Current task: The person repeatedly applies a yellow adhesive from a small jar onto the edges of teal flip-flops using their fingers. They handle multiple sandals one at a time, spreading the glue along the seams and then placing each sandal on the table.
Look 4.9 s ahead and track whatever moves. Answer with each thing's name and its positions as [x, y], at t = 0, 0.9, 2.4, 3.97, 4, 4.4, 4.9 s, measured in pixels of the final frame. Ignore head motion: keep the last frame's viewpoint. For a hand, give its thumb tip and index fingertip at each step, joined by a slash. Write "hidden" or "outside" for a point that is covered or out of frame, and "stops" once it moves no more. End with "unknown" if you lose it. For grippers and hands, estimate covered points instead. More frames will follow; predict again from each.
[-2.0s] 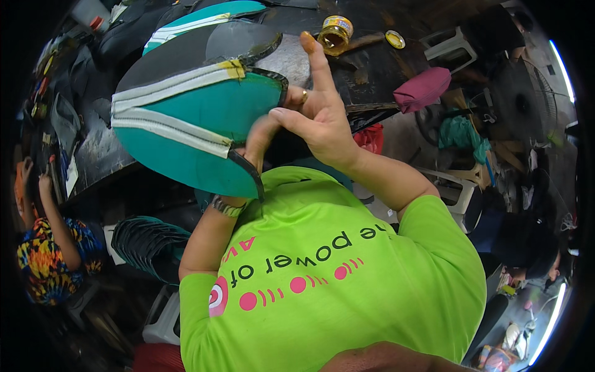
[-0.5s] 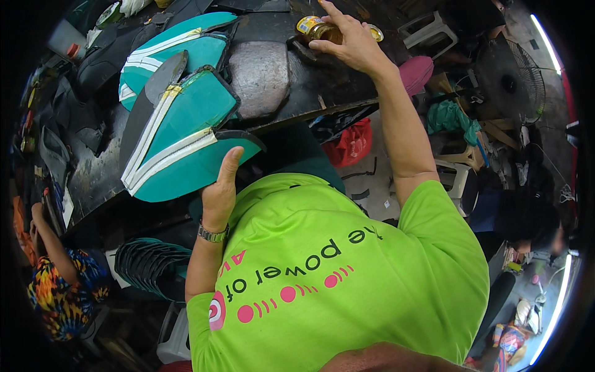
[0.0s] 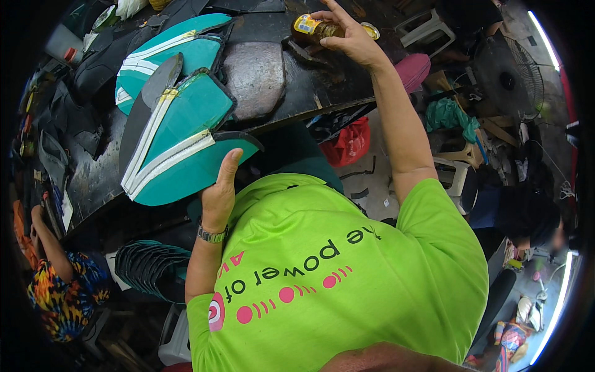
teal and black shoe upper with white stripes: [181, 137] [183, 136] [184, 136] [212, 116] [212, 117] [208, 116] [206, 115]
left hand: [235, 157]/[236, 147] [239, 156]/[239, 145] [243, 155]/[243, 145] [273, 146]/[277, 133] [273, 146]/[278, 133] [273, 145]/[277, 131] [272, 155]/[274, 135]
right hand: [321, 41]/outside [326, 32]/outside [309, 20]/outside [295, 120]/[281, 76] [292, 122]/[279, 77] [274, 145]/[265, 90] [274, 144]/[253, 119]

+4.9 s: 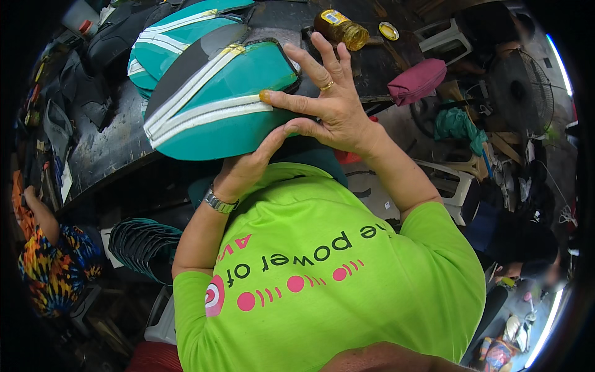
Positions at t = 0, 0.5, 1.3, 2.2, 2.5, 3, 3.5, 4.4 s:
teal and black shoe upper with white stripes: [218, 95] [224, 85] [235, 85] [238, 90] [238, 86] [247, 79] [241, 76] [296, 94]
left hand: [282, 141]/[286, 121] [278, 135]/[277, 123] [287, 135]/[289, 136] [278, 140]/[280, 128] [271, 125]/[277, 125] [284, 115]/[288, 114] [269, 103]/[276, 104] [254, 129]/[244, 118]
right hand: [286, 129]/[267, 101] [368, 70]/[364, 55] [355, 79]/[347, 58] [312, 140]/[289, 123] [330, 165]/[309, 141] [343, 114]/[316, 106] [342, 109]/[305, 135] [354, 67]/[271, 55]

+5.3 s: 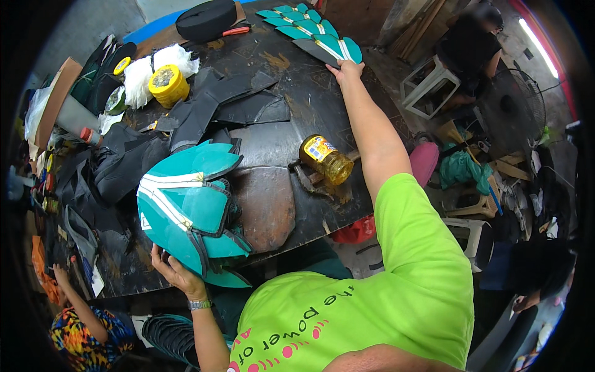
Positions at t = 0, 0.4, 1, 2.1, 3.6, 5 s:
teal shoe upper with white stripes: [186, 200] [186, 200] [186, 200] [156, 204] [191, 228] [191, 228]
yellow jar lid: [375, 135] [375, 135] [375, 135] [375, 135] [375, 135] [344, 159]
left hand: [168, 256]/[155, 243] [167, 257]/[153, 244] [150, 258]/[152, 257] [119, 187]/[115, 167] [315, 240]/[318, 215] [314, 163]/[310, 136]
right hand: [337, 62]/[359, 57] [334, 56]/[368, 55] [364, 144]/[353, 127] [339, 186]/[343, 161] [308, 169]/[324, 117] [350, 141]/[350, 112]

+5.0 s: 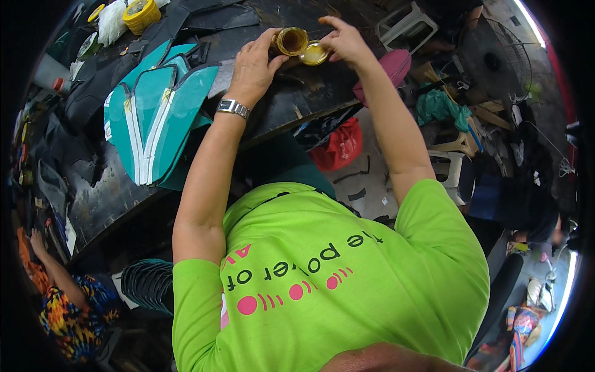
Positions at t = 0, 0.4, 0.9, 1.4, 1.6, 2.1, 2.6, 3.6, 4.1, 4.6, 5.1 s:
small jar of yellow glue: [290, 41] [290, 45] [295, 45] [283, 49] [282, 50] [281, 48] [276, 45] stops
yellow jar lid: [313, 54] [289, 63] [299, 69] [299, 69] [299, 69] [307, 58] [295, 57] [301, 59] stops
left hand: [283, 57]/[278, 30] [265, 61]/[271, 36] [276, 72]/[276, 61] [274, 92]/[270, 83] [257, 65]/[264, 41] [265, 58]/[288, 31] [258, 49]/[276, 20] [133, 103]/[113, 100] [82, 179]/[79, 175] [120, 166]/[115, 153] [153, 185]/[143, 155]
right hand: [320, 43]/[319, 21] [306, 59]/[308, 42] [318, 48]/[324, 19] [299, 42]/[309, 19] [304, 63]/[320, 26] [299, 70]/[323, 29] [284, 71]/[320, 26] [207, 87]/[233, 33] [213, 80]/[241, 26] [214, 81]/[229, 27] [166, 142]/[141, 67]

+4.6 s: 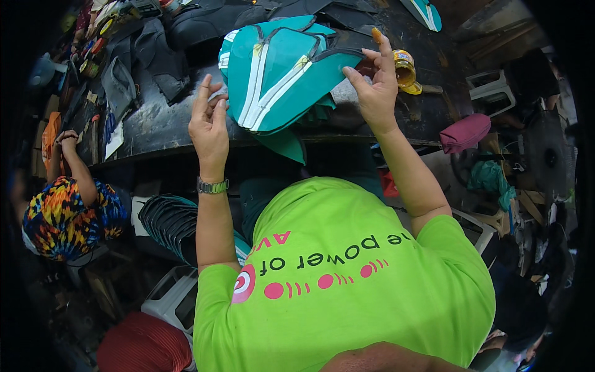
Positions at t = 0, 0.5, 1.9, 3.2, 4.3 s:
teal shoe upper with white stripes: [277, 77] [275, 76] [275, 76] [290, 67] [314, 169]
left hand: [221, 98]/[221, 84] [256, 130]/[262, 99] [210, 155]/[183, 129] [245, 51]/[230, 45] [300, 137]/[299, 86]
right hand: [345, 72]/[376, 35] [299, 99]/[322, 27] [316, 86]/[335, 34] [362, 51]/[402, 24] [339, 89]/[316, 74]

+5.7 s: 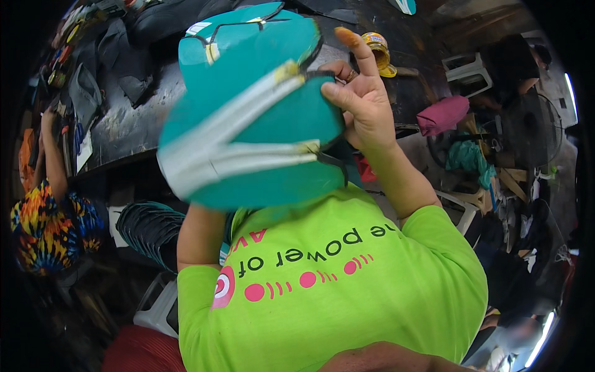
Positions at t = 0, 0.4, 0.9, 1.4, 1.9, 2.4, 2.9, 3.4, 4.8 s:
teal shoe upper with white stripes: [256, 130] [241, 85] [209, 74] [184, 62] [228, 83] [242, 79] [246, 81] [248, 78] [228, 93]
left hand: [237, 129]/[259, 96] [257, 118]/[260, 99] [218, 75]/[214, 69] [216, 76]/[203, 66] [258, 103]/[255, 78] [250, 98]/[265, 79] [243, 92]/[254, 76] [242, 91]/[254, 76] [267, 122]/[262, 103]
right hand: [324, 94]/[335, 35] [306, 106]/[322, 47] [360, 78]/[368, 55] [363, 83]/[367, 69] [294, 96]/[285, 61] [293, 109]/[281, 89] [321, 164]/[306, 131] [305, 145]/[291, 97] [356, 87]/[365, 58]

